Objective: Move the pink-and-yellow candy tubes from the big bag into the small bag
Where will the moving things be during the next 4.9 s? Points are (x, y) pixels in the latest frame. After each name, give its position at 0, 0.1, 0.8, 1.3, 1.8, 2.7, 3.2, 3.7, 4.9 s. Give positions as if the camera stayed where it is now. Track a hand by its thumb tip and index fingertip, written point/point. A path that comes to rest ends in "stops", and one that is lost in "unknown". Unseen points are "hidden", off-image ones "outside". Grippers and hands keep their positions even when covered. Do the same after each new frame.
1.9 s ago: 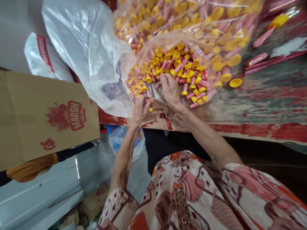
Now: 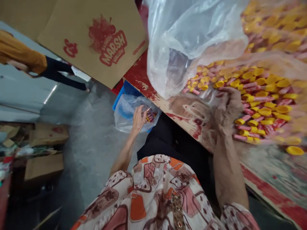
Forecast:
left hand: (147, 110)/(147, 107) (157, 116)/(161, 115) (167, 128)/(173, 128) unknown

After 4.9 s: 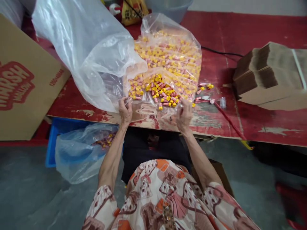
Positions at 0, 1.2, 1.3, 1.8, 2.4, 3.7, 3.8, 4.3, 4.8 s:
pink candy tube with yellow cap: hidden (164, 116) (163, 117) (151, 113) hidden (144, 120) (146, 122) (150, 125) hidden
pink candy tube with yellow cap: hidden hidden hidden hidden hidden (150, 108) (152, 111) (158, 115) hidden
left hand: (130, 99)/(128, 98) (164, 115)/(161, 115) (164, 115)/(160, 116) (150, 111)/(148, 111) (142, 113)/(144, 111) (148, 109)/(147, 109) (150, 111)/(150, 111) (157, 114)/(156, 113) unknown
right hand: (180, 105)/(177, 100) (159, 93)/(153, 104) (160, 92)/(152, 103) (165, 103)/(160, 102) (155, 102)/(153, 101) (155, 92)/(154, 103) (157, 87)/(153, 100) (159, 89)/(152, 100) (165, 107)/(163, 105)

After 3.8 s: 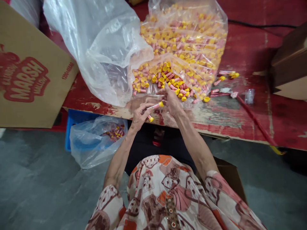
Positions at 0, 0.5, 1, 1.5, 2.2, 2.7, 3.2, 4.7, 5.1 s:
pink candy tube with yellow cap: (156, 106) (162, 111) hidden hidden hidden hidden hidden hidden hidden
pink candy tube with yellow cap: hidden hidden hidden hidden hidden (160, 108) (167, 111) hidden hidden
left hand: (154, 107)/(154, 106) (161, 110)/(161, 109) unknown
right hand: (162, 78)/(158, 94) (165, 81)/(157, 94) (173, 101)/(170, 99) (166, 102)/(164, 98) (164, 98)/(164, 100) (160, 96)/(160, 100) unknown

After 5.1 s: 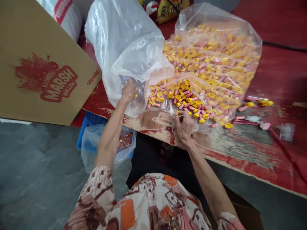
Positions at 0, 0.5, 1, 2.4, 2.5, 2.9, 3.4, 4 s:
pink candy tube with yellow cap: hidden (163, 126) (172, 136) hidden hidden hidden hidden hidden
pink candy tube with yellow cap: (180, 113) (171, 115) (181, 126) hidden hidden hidden hidden hidden
left hand: (137, 87)/(135, 84) (166, 116)/(163, 113) (178, 125)/(174, 122) (127, 131)/(127, 128) (125, 132)/(126, 128) (153, 116)/(157, 114) (151, 117)/(156, 117) (152, 118)/(156, 118)
right hand: (177, 112)/(177, 115) (176, 109)/(175, 113) (183, 97)/(171, 108) (199, 122)/(196, 120) (199, 122)/(195, 119) (224, 131)/(225, 124) (228, 126)/(227, 121) (197, 116)/(203, 104)

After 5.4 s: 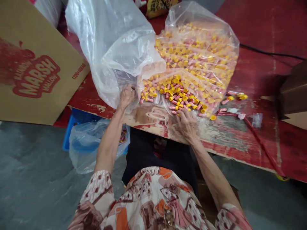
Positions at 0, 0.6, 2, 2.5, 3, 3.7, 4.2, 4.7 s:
pink candy tube with yellow cap: hidden (164, 115) hidden hidden (130, 101) (155, 124) (167, 132) (161, 132)
pink candy tube with yellow cap: hidden hidden hidden hidden hidden (165, 116) (175, 124) (167, 123)
left hand: (134, 91)/(134, 89) (161, 111)/(156, 108) (156, 114)/(155, 115) (138, 94)/(136, 89) (132, 92)/(127, 90) (160, 114)/(159, 113) (170, 120)/(168, 119) (161, 118)/(162, 118)
right hand: (177, 115)/(174, 113) (169, 112)/(171, 110) (175, 110)/(174, 108) (175, 112)/(174, 111) (167, 109)/(165, 109) (166, 109)/(166, 109) (177, 94)/(166, 104) (181, 100)/(171, 106)

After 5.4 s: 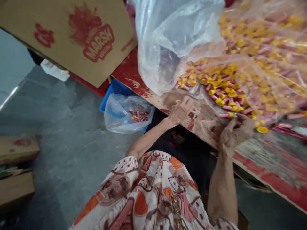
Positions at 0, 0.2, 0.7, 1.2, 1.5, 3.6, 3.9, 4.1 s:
left hand: (190, 104)/(191, 104) (182, 105)/(183, 105) (162, 116)/(168, 116) (173, 100)/(178, 91) (173, 98)/(176, 87) (179, 103)/(186, 86) (179, 104)/(185, 90) (183, 105)/(188, 94)
right hand: (233, 120)/(233, 116) (229, 120)/(230, 116) (227, 118)/(229, 119) (225, 121)/(224, 117) (227, 116)/(227, 114) unknown

